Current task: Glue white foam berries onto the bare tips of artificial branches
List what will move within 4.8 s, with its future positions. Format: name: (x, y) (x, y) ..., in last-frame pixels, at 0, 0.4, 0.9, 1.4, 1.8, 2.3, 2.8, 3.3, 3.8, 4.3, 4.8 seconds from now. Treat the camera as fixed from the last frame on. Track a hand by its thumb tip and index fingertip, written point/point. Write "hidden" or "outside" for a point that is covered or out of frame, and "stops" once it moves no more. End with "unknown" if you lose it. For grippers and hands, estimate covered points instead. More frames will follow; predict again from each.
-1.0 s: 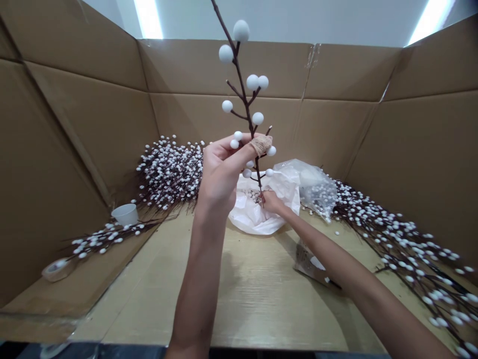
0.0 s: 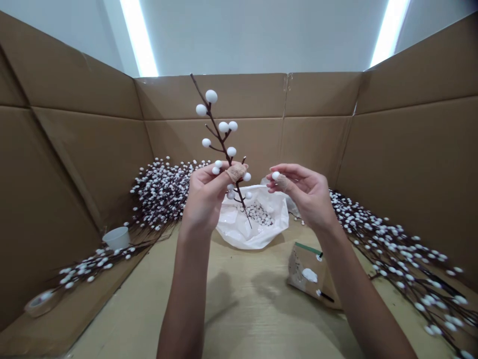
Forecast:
brown branch with white berries: (227, 156) (246, 160) (265, 165) (267, 168) (271, 168) (277, 171) (278, 174) (273, 175) (271, 176) stops
white foam berry: (276, 176) (288, 175) (299, 174) (305, 169) (308, 167) (300, 175) (295, 180) (287, 180) (284, 181) (282, 182) (279, 182)
left hand: (245, 168)/(241, 170) (262, 173)/(257, 175) (281, 180)/(277, 182) (284, 182)/(279, 183) (285, 185)/(280, 185) (292, 191)/(284, 195) (293, 193)/(284, 194) (290, 193)/(280, 193) (289, 189)/(276, 195) stops
right hand: (276, 179)/(273, 170) (288, 177)/(288, 167) (299, 173)/(299, 170) (303, 175)/(305, 154) (309, 175)/(304, 163) (303, 181)/(297, 170) (299, 185)/(292, 175) (288, 184)/(285, 177) (285, 184)/(281, 178) (282, 185)/(278, 178) (279, 186)/(276, 180)

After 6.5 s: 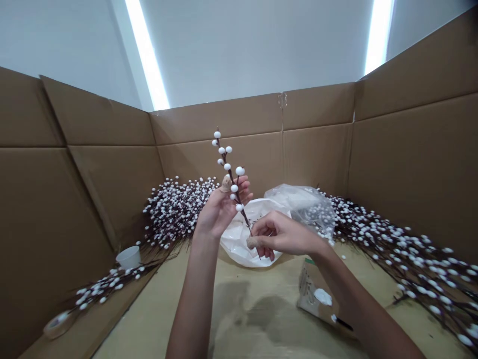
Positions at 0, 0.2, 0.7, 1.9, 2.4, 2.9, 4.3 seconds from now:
brown branch with white berries: (234, 184) (232, 186) (217, 203) (231, 208) (231, 207) (232, 206) (261, 217)
left hand: (232, 177)/(242, 179) (203, 168)/(234, 176) (212, 182)/(213, 183) (235, 182)/(234, 184) (235, 184)/(234, 184) (237, 184)/(237, 186) (274, 195)/(272, 197)
right hand: (244, 247)/(257, 254) (246, 250)/(257, 257) (244, 260)/(253, 268) (255, 226)/(250, 225) unknown

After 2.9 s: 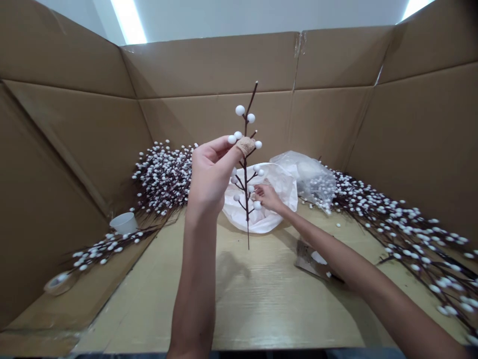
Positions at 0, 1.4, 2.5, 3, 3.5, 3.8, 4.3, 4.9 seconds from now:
brown branch with white berries: (245, 170) (284, 182) (275, 177) (275, 177) (288, 194) (276, 200) (269, 200) (248, 196)
white foam berry: hidden (317, 141) (299, 150) (296, 151) (292, 159) (281, 169) (272, 167) (252, 165)
left hand: (254, 141)/(253, 144) (304, 156)/(300, 159) (295, 159)/(295, 160) (296, 157)/(294, 160) (296, 171)/(284, 147) (285, 158)/(278, 153) (273, 150)/(268, 152) (251, 144)/(246, 140)
right hand: (254, 194)/(251, 194) (323, 144)/(316, 138) (304, 151)/(296, 147) (300, 152)/(291, 149) (295, 160)/(291, 156) (284, 174)/(280, 166) (294, 157)/(287, 161) (247, 194)/(247, 191)

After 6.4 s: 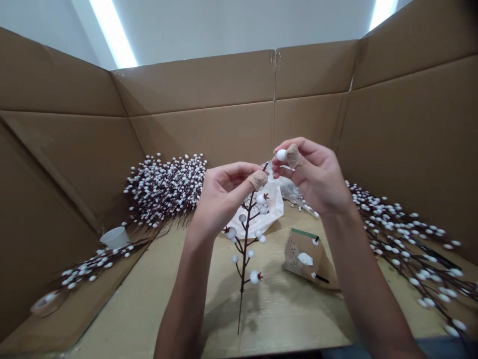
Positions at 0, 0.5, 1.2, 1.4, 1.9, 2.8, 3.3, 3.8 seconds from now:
brown branch with white berries: (246, 234) (248, 238) (244, 231) (243, 234) (239, 232) (239, 225) (207, 207) (192, 180)
white foam berry: (261, 199) (265, 204) (259, 204) (258, 203) (254, 202) (252, 196) hidden hidden
white foam berry: (282, 155) (282, 160) (271, 168) (268, 169) (262, 169) (259, 165) (183, 140) (172, 125)
left hand: (270, 178)/(267, 177) (280, 181)/(274, 183) (271, 183)/(270, 185) (268, 183)/(268, 184) (262, 180)/(265, 181) (262, 175)/(261, 174) (192, 151)/(192, 152) (118, 163)/(124, 168)
right hand: (285, 151)/(279, 155) (288, 155)/(282, 159) (275, 163)/(270, 167) (272, 164)/(268, 168) (264, 167)/(261, 169) (272, 154)/(258, 157) (238, 257)/(235, 244) (194, 225)/(207, 234)

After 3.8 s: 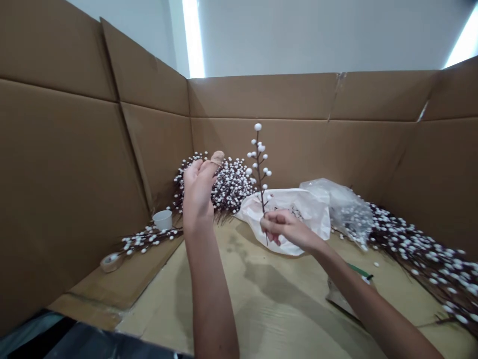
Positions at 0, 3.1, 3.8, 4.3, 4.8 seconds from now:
bare brown branch: hidden hidden (425, 202) (357, 224) (332, 234)
right hand: (257, 222)/(266, 233) outside outside/(475, 192) (399, 212)/(374, 199) (377, 233)/(358, 216)

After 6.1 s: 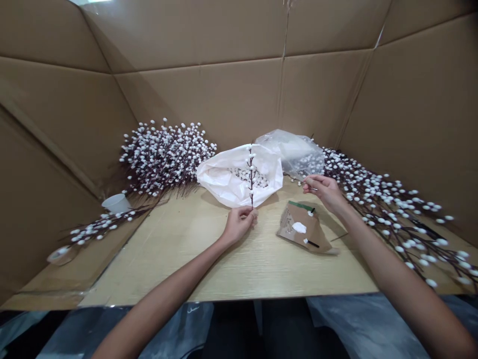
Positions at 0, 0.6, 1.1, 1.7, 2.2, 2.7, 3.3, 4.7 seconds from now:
right hand: (306, 180)/(305, 181) (304, 183)/(304, 186) (303, 184)/(303, 188) (301, 186)/(302, 190) (299, 187)/(301, 192) (300, 187)/(302, 191) (298, 190)/(300, 195) (296, 191)/(299, 196)

